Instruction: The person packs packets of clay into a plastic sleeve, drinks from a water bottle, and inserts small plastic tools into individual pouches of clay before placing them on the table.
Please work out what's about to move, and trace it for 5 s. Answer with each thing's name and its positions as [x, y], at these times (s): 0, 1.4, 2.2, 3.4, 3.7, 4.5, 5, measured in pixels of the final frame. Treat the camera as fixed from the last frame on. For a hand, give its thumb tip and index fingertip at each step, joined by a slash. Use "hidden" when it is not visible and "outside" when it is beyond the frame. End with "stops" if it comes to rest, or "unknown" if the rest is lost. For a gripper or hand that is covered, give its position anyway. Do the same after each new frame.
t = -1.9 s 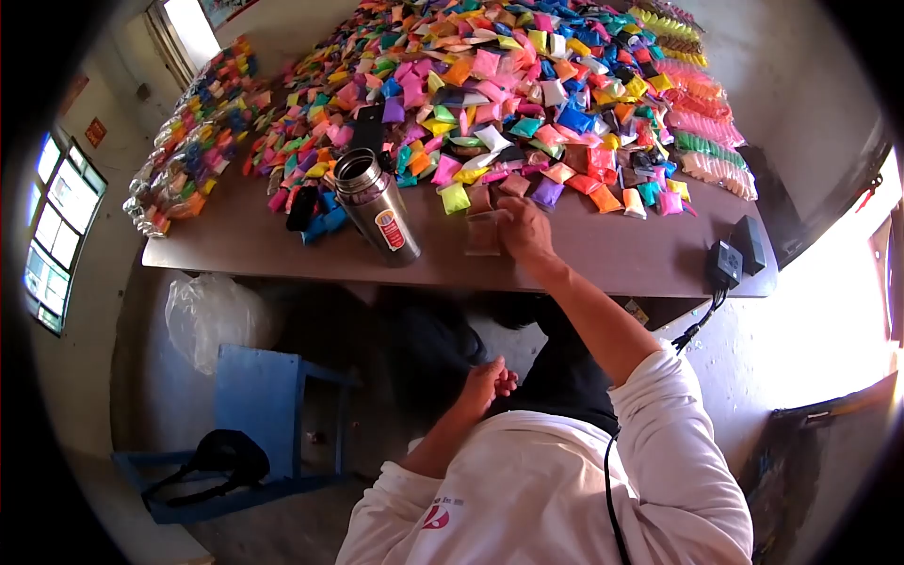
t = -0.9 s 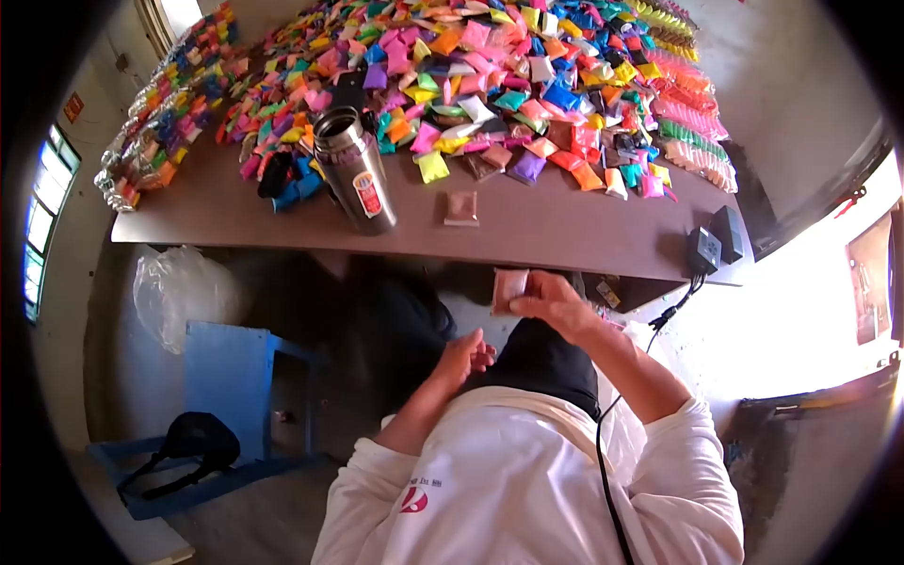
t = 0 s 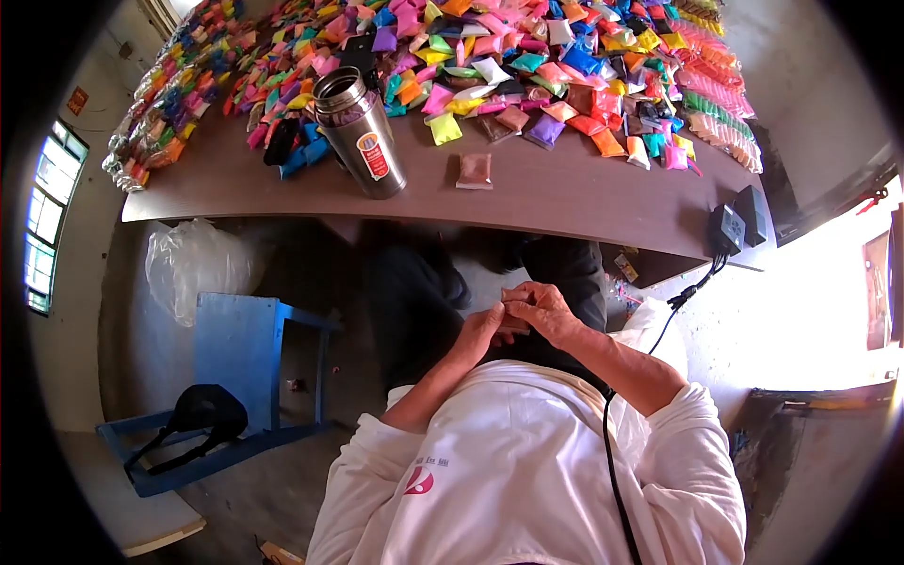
left hand: [497, 303]/[518, 325] [513, 315]/[521, 334] [497, 307]/[509, 330] [505, 309]/[513, 332] [510, 315]/[513, 338] [507, 310]/[515, 333] [504, 310]/[510, 333]
right hand: [508, 303]/[508, 303] [524, 302]/[514, 310] [524, 297]/[517, 311] [525, 297]/[520, 296] [524, 295]/[520, 299] [523, 295]/[522, 310] [519, 313]/[518, 320]

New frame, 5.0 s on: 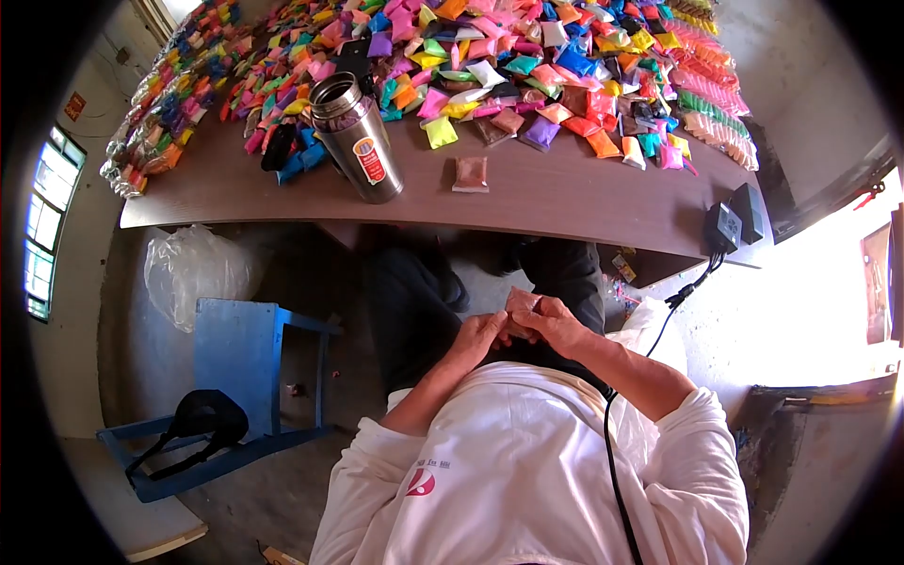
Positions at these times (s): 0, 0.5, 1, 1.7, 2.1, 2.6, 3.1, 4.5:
brown clay packet: [520, 305] [515, 312] [518, 312] [522, 312] [519, 309] [526, 306] [570, 219] [560, 216]
small pink plastic tool: [691, 167] [691, 167] [691, 167] [691, 167] [691, 167] [691, 167] [691, 167] [564, 205]
left hand: [502, 311]/[508, 334] [506, 313]/[512, 334] [508, 315]/[509, 340] [510, 319]/[512, 342] [506, 314]/[511, 338] [508, 309]/[519, 331] [560, 226]/[565, 264] [553, 222]/[559, 258]
right hand: [517, 315]/[516, 322] [521, 302]/[514, 308] [522, 293]/[521, 312] [532, 283]/[519, 297] [521, 308]/[513, 316] [528, 298]/[524, 304] [672, 156]/[670, 151] [579, 213]/[586, 211]

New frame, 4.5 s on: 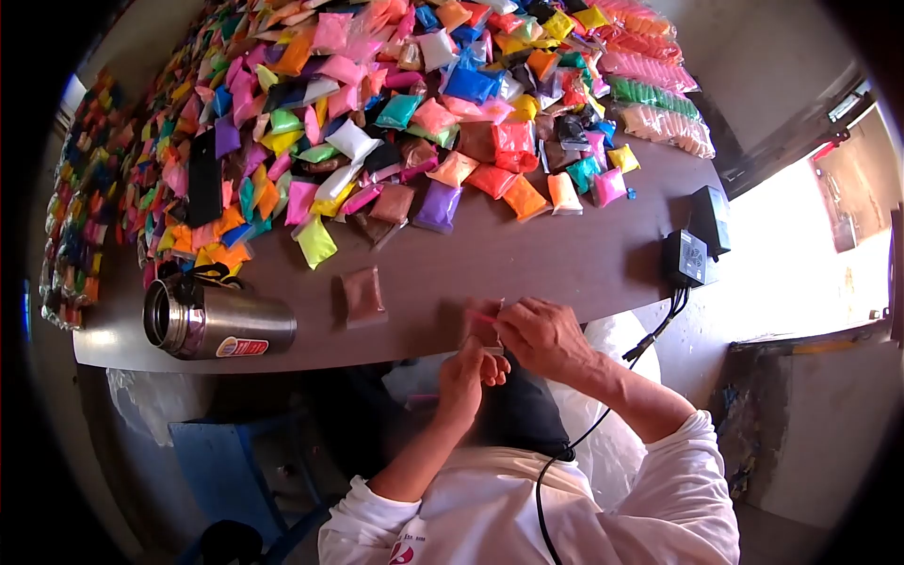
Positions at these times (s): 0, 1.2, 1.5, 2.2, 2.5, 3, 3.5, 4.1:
small pink plastic tool: [483, 318] [478, 302] [493, 302] [510, 279] [482, 310] [482, 285] [478, 318] [451, 281]
left hand: [473, 339]/[490, 374] [475, 333]/[487, 375] [470, 336]/[483, 376] [472, 338]/[483, 379] [468, 336]/[477, 379] [478, 337]/[483, 377] [467, 333]/[478, 367] [455, 333]/[464, 375]
right hand: [503, 327]/[511, 323] [499, 300]/[508, 301] [514, 306]/[521, 310] [527, 284]/[531, 289] [501, 309]/[503, 307] [499, 295]/[506, 294] [496, 319]/[497, 315] [466, 277]/[480, 280]

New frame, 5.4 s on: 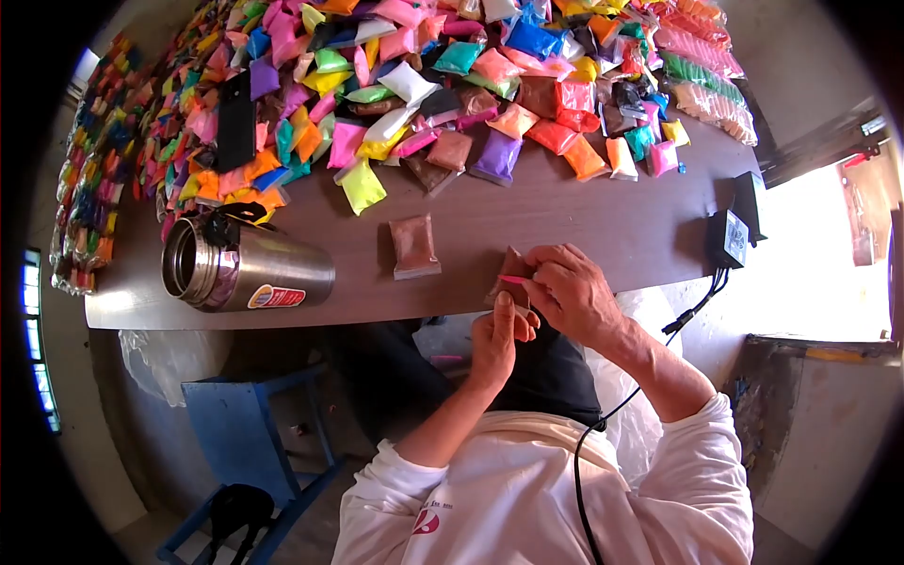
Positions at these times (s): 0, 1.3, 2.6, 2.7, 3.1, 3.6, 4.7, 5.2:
brown clay packet: [511, 278] [518, 275] [520, 272] [519, 272] [520, 271] [521, 268] [401, 241] [401, 241]
brown clay packet: [449, 150] [449, 150] [449, 150] [449, 150] [449, 150] [449, 150] [448, 149] [484, 154]
small pink plastic tool: [514, 280] [532, 262] [522, 275] [522, 273] [525, 260] [519, 277] [428, 171] [511, 125]
left hand: [501, 298]/[522, 336] [513, 289]/[524, 332] [513, 284]/[534, 324] [514, 285]/[531, 324] [518, 285]/[530, 330] [518, 288]/[530, 334] [455, 325]/[459, 344] [462, 326]/[465, 345]
right hand: [532, 286]/[542, 282] [550, 265]/[560, 268] [544, 282]/[552, 283] [543, 277]/[551, 279] [546, 262]/[551, 264] [545, 278]/[545, 275] [427, 182]/[439, 161] [491, 138]/[487, 144]

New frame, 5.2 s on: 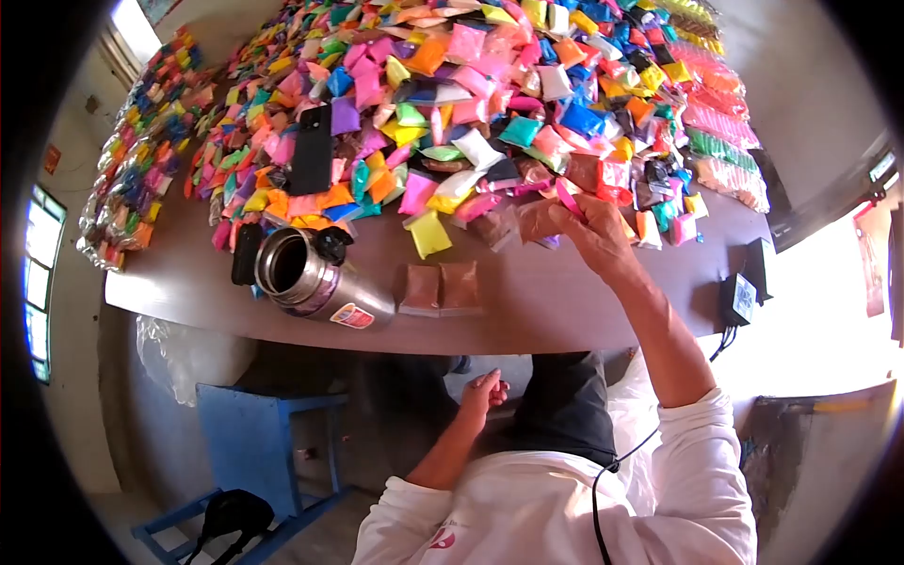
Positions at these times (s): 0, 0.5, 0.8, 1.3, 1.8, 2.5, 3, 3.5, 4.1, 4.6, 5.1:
brown clay packet: [540, 220] [568, 363] [578, 351] [592, 347] [589, 349] [592, 355] [594, 353] [593, 355] [587, 352] [587, 353] [575, 347]
small pink plastic tool: [568, 199] [583, 326] [598, 323] [615, 313] [607, 314] [610, 317] [602, 318] [617, 325] [615, 331] [617, 326] [598, 331]
left hand: [496, 371]/[496, 388] [531, 365]/[544, 396] [573, 360]/[584, 382] [585, 369]/[580, 398] [584, 368]/[584, 391] [587, 371]/[585, 396] [582, 369]/[589, 393] [579, 357]/[596, 377] [581, 357]/[595, 383] [579, 360]/[580, 393] [563, 354]/[572, 384]
right hand: [552, 209]/[546, 213] [586, 337]/[584, 344] [593, 345]/[582, 357] [606, 336]/[601, 352] [599, 342]/[596, 357] [610, 335]/[596, 357] [596, 353]/[582, 353] [612, 362]/[591, 353] [594, 337]/[587, 357] [602, 331]/[589, 359] [586, 347]/[571, 356]

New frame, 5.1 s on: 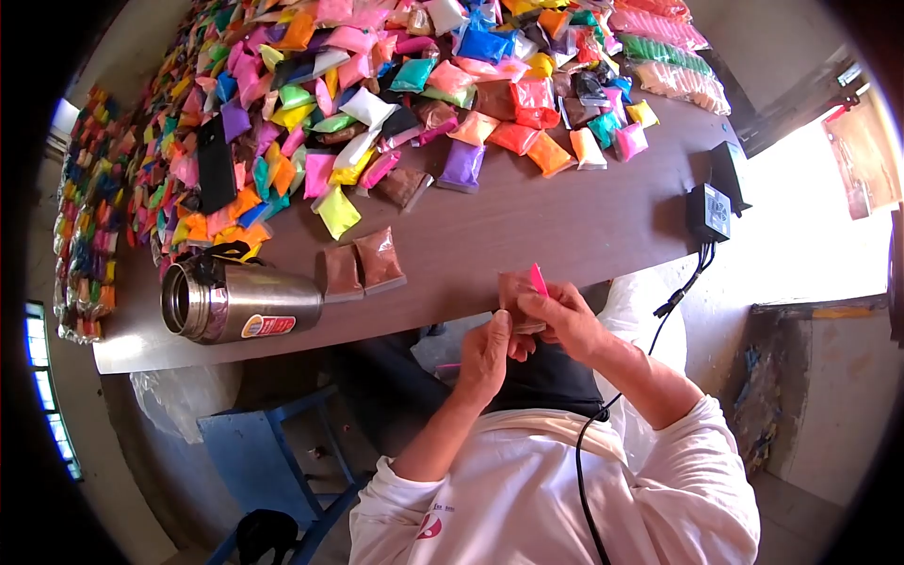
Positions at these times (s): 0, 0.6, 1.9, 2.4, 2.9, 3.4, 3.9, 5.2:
brown clay packet: [520, 299] [509, 298] [499, 287] [490, 287] [496, 288] [495, 285] [497, 286] [483, 277]
small pink plastic tool: [537, 280] [518, 271] [494, 268] [481, 282] [503, 225] [495, 277] [514, 230] [487, 262]
left hand: [500, 313]/[523, 343] [500, 315]/[523, 343] [497, 297]/[505, 341] [490, 295]/[505, 340] [491, 297]/[507, 335] [490, 291]/[508, 334] [493, 298]/[503, 339] [486, 298]/[502, 340]
right hand: [524, 301]/[511, 313] [525, 278]/[520, 298] [513, 266]/[531, 267] [497, 276]/[512, 277] [519, 226]/[532, 229] [513, 276]/[527, 276] [524, 240]/[538, 235] [511, 257]/[507, 252]

